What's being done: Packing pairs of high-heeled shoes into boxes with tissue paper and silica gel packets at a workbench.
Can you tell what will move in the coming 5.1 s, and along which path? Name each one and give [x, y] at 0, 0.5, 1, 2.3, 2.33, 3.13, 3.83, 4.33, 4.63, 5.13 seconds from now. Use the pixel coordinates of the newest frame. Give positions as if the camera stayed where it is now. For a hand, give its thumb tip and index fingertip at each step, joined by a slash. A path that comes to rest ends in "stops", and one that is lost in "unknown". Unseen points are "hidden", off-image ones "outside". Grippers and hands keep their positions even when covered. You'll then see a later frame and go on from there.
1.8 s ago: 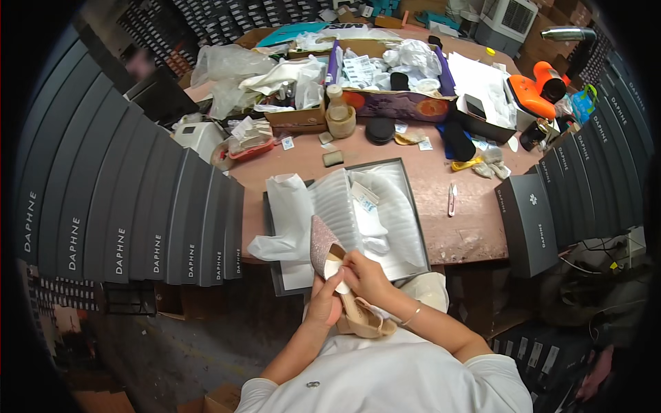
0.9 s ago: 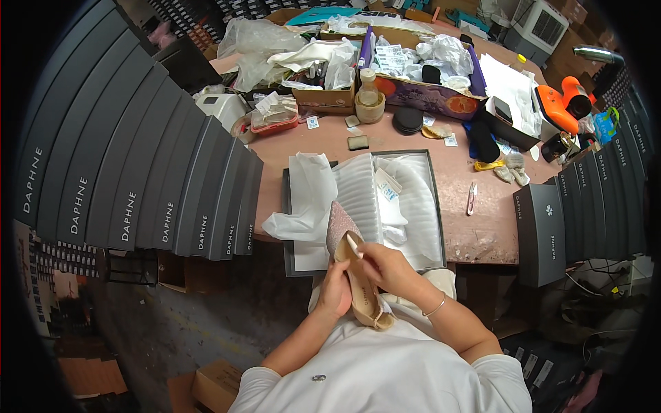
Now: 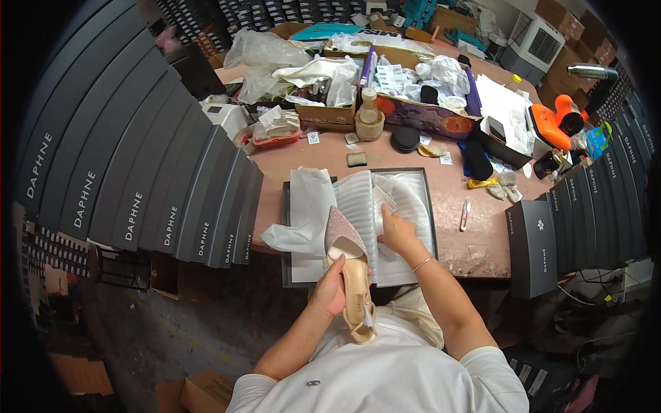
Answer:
pink glitter high-heeled shoe: [351, 274] [350, 267] [347, 270] [325, 223] stops
open dark gray shoebox: [388, 227] [388, 227] [388, 227] [388, 227] [388, 227] [388, 227] [388, 227] [426, 225] [391, 226] [395, 224]
white tissue shoe bag: hidden hidden hidden [409, 199] [409, 199] [409, 199] [409, 199] [434, 213] [394, 219] [392, 208]
white ribbed foam sheet: [354, 204] [354, 204] [354, 204] [354, 204] [354, 204] [354, 204] [354, 204] [393, 217] [358, 215] [356, 193]
crumpled white tissue wad: [389, 237] [389, 231] hidden [323, 203] [323, 203] [323, 203] [323, 203] [323, 203] [323, 203] hidden
blue-printed silica gel packet: [384, 206] [384, 206] [384, 206] [384, 206] [384, 206] [384, 206] [384, 206] [408, 195] [369, 220] hidden
left hand: [341, 256]/[362, 259] [335, 247]/[361, 249] [330, 252]/[354, 256] [366, 231]/[347, 206] [381, 236]/[363, 211] [446, 238]/[447, 232] [423, 263]/[422, 240] [395, 239]/[380, 205] [363, 230]/[358, 214] [367, 226]/[368, 214]
right hand: [379, 240]/[387, 209] [379, 242]/[380, 224] [384, 253]/[386, 228] [415, 231]/[418, 218] [415, 229]/[417, 217] [414, 263]/[408, 257] [427, 223]/[437, 216] [461, 223]/[457, 219] [421, 221]/[423, 214] [404, 191]/[403, 174]

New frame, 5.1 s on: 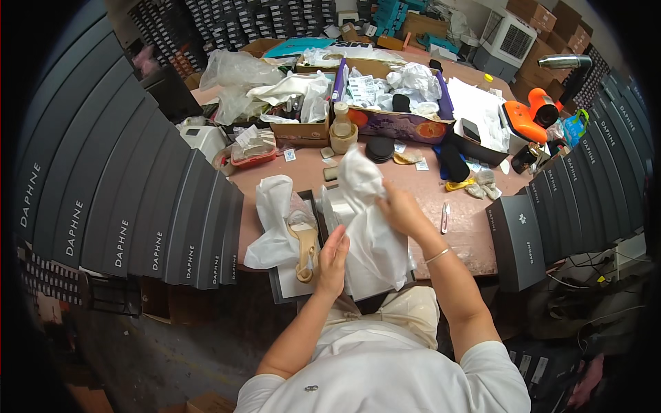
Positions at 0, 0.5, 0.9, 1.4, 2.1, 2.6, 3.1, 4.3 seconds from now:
pink glitter high-heeled shoe: hidden [363, 268] [363, 286] [362, 247] [436, 191] [354, 276] [355, 283] [341, 279]
white tissue shoe bag: [370, 219] [364, 238] [354, 252] [347, 213] [365, 233] stops
crumpled white tissue wad: hidden hidden hidden hidden hidden [365, 248] [350, 249] [359, 232]
left hand: [347, 238]/[348, 226] [352, 241]/[379, 234] [347, 243]/[365, 242] [296, 225]/[325, 211] [369, 244]/[371, 241] [355, 290]/[370, 278] [362, 289]/[362, 274] [345, 293]/[338, 270]
right hand: [381, 201]/[379, 184] [381, 220]/[382, 220] [379, 246]/[378, 237] [373, 286]/[371, 248] [444, 252]/[454, 234] [392, 269]/[382, 252] [346, 262]/[351, 241] [343, 269]/[345, 265]

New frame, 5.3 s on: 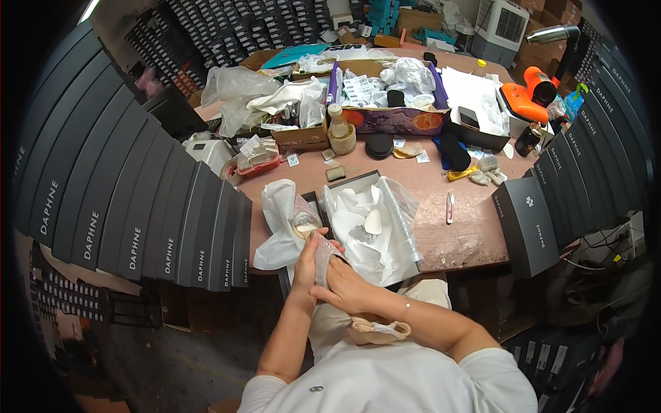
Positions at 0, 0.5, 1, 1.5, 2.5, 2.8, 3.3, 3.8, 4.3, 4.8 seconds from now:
pink glitter high-heeled shoe: [349, 294] [343, 286] [314, 285] [326, 301] [265, 269] [276, 280] [279, 290] [285, 293] [293, 290] [325, 281]
white toe-shaping insert: [374, 222] [374, 222] [374, 222] [363, 218] [280, 250] [256, 258] [265, 275] [268, 275] [279, 268] [314, 261]
left hand: [311, 237]/[324, 231] [306, 252]/[326, 243] [285, 252]/[305, 244] [304, 285]/[324, 280] [246, 252]/[262, 246] [248, 272]/[265, 261] [268, 282]/[272, 278] [270, 286]/[281, 278] [274, 277]/[297, 275] [302, 272]/[326, 271]
right hand: [309, 291]/[317, 266] [310, 289]/[319, 257] [335, 288]/[329, 278] [370, 230]/[372, 220] [301, 247]/[302, 241] [268, 277]/[265, 272] [265, 235]/[259, 232] [274, 280]/[273, 273] [317, 260]/[310, 247] [349, 246]/[336, 220]

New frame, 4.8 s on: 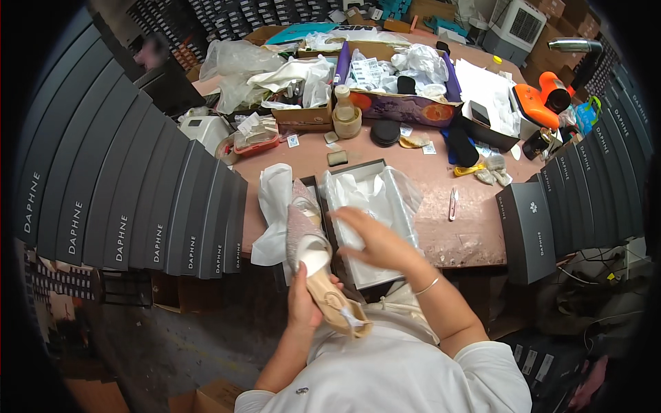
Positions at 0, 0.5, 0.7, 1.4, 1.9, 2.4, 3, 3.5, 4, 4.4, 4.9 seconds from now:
pink glitter high-heeled shoe: [306, 201] [306, 201] [306, 201] [306, 201] [306, 201] [306, 201] [306, 201] [306, 220] [327, 260] [318, 268] [303, 238]
pink glitter high-heeled shoe: [322, 274] [337, 258] [334, 260] [344, 265] [363, 259] [367, 226] [367, 226] [366, 220] [377, 250] [365, 259] [352, 234]
white toe-shaping insert: [313, 252] [327, 238] [323, 240] hidden hidden hidden hidden hidden hidden hidden hidden
crumpled white tissue wad: hidden [361, 235] [356, 245] [337, 242] [362, 219] [368, 206] [368, 206] [371, 200] hidden hidden hidden
left hand: [299, 263]/[324, 262] [320, 249]/[338, 243] [325, 253]/[330, 241] [323, 259]/[329, 247] [333, 245]/[354, 241] [290, 239]/[290, 233] [292, 244]/[297, 235] [310, 231]/[321, 216] [322, 221]/[338, 217] [317, 238]/[336, 235] [306, 245]/[315, 236]
right hand: [350, 238]/[339, 210] [352, 249]/[358, 223] [349, 259]/[357, 234] [343, 256]/[350, 241] [358, 223]/[365, 177] [389, 230]/[380, 216] [376, 248]/[377, 228] [380, 231]/[365, 221] [384, 222]/[367, 228] [372, 237]/[352, 241] [362, 256]/[360, 255]

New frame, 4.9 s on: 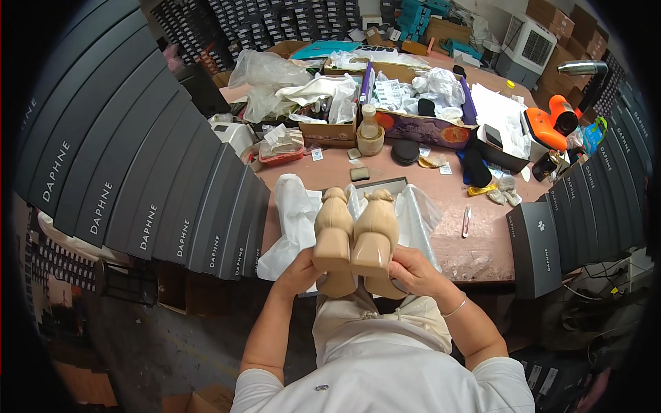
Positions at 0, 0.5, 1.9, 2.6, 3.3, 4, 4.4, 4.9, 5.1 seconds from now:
pink glitter high-heeled shoe: [334, 243] hidden [321, 237] stops
pink glitter high-heeled shoe: [376, 243] [329, 253] [438, 242] [406, 219] [327, 232] [383, 240] [402, 234] [387, 238] hidden
white tissue shoe bag: [378, 219] [378, 219] [425, 211] [404, 199] [323, 226] [380, 240] [396, 240] [385, 238] [387, 236]
white ribbed foam sheet: [358, 215] [358, 215] [358, 215] [358, 215] [358, 215] [358, 215] [385, 210] [391, 221] [427, 227]
left hand: [329, 253]/[337, 245] [322, 246]/[345, 240] [382, 205]/[402, 192] [412, 269]/[433, 254] [319, 268]/[329, 257] [367, 279]/[372, 283] [368, 255]/[377, 262] [384, 276]/[387, 272] [385, 260]/[386, 262]
right hand: [384, 263]/[381, 263] [378, 269]/[372, 245] [454, 277]/[434, 230] [405, 256]/[399, 248] [338, 294]/[334, 266] [385, 268]/[389, 246] [399, 262]/[408, 241] [394, 269]/[395, 246] [415, 254]/[417, 235]

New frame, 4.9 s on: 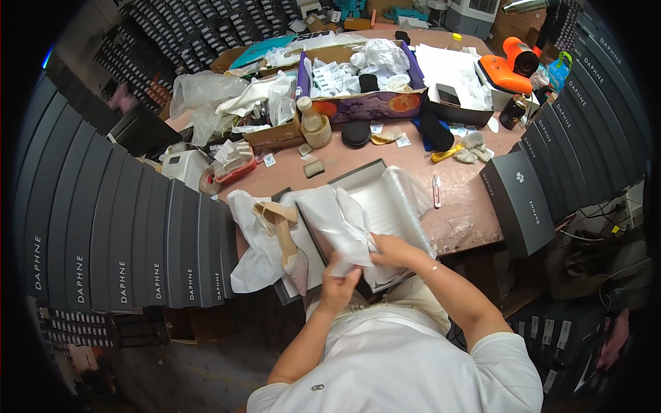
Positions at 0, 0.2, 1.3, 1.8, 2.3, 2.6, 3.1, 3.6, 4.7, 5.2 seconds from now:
pink glitter high-heeled shoe: [286, 244] [286, 244] [288, 236] [323, 273] [395, 232] [376, 265] [329, 283] [348, 258] [350, 240] [305, 247]
white tissue shoe bag: [254, 244] [254, 244] [254, 244] [254, 244] [245, 220] [291, 201] [279, 243] [284, 225] [337, 231] [294, 234]
white tissue shoe bag: [351, 229] [353, 228] [365, 217] stops
white ribbed foam sheet: [330, 222] [373, 219] [420, 203] stops
left hand: [356, 270]/[359, 265] [352, 254]/[354, 256] [298, 238]/[283, 230] [301, 250]/[305, 230] [264, 174]/[256, 184] [311, 228]/[305, 226] [248, 259]/[244, 259] [277, 251]/[281, 248] [371, 299]/[382, 292] [300, 275]/[310, 260]
right hand: [370, 257]/[367, 234] [386, 239]/[384, 219] [338, 259]/[325, 226] [369, 296]/[344, 253] [420, 283]/[395, 251] [438, 304]/[381, 273] [362, 289]/[328, 276] [382, 247]/[337, 255] [336, 255]/[327, 242] [310, 281]/[303, 268]

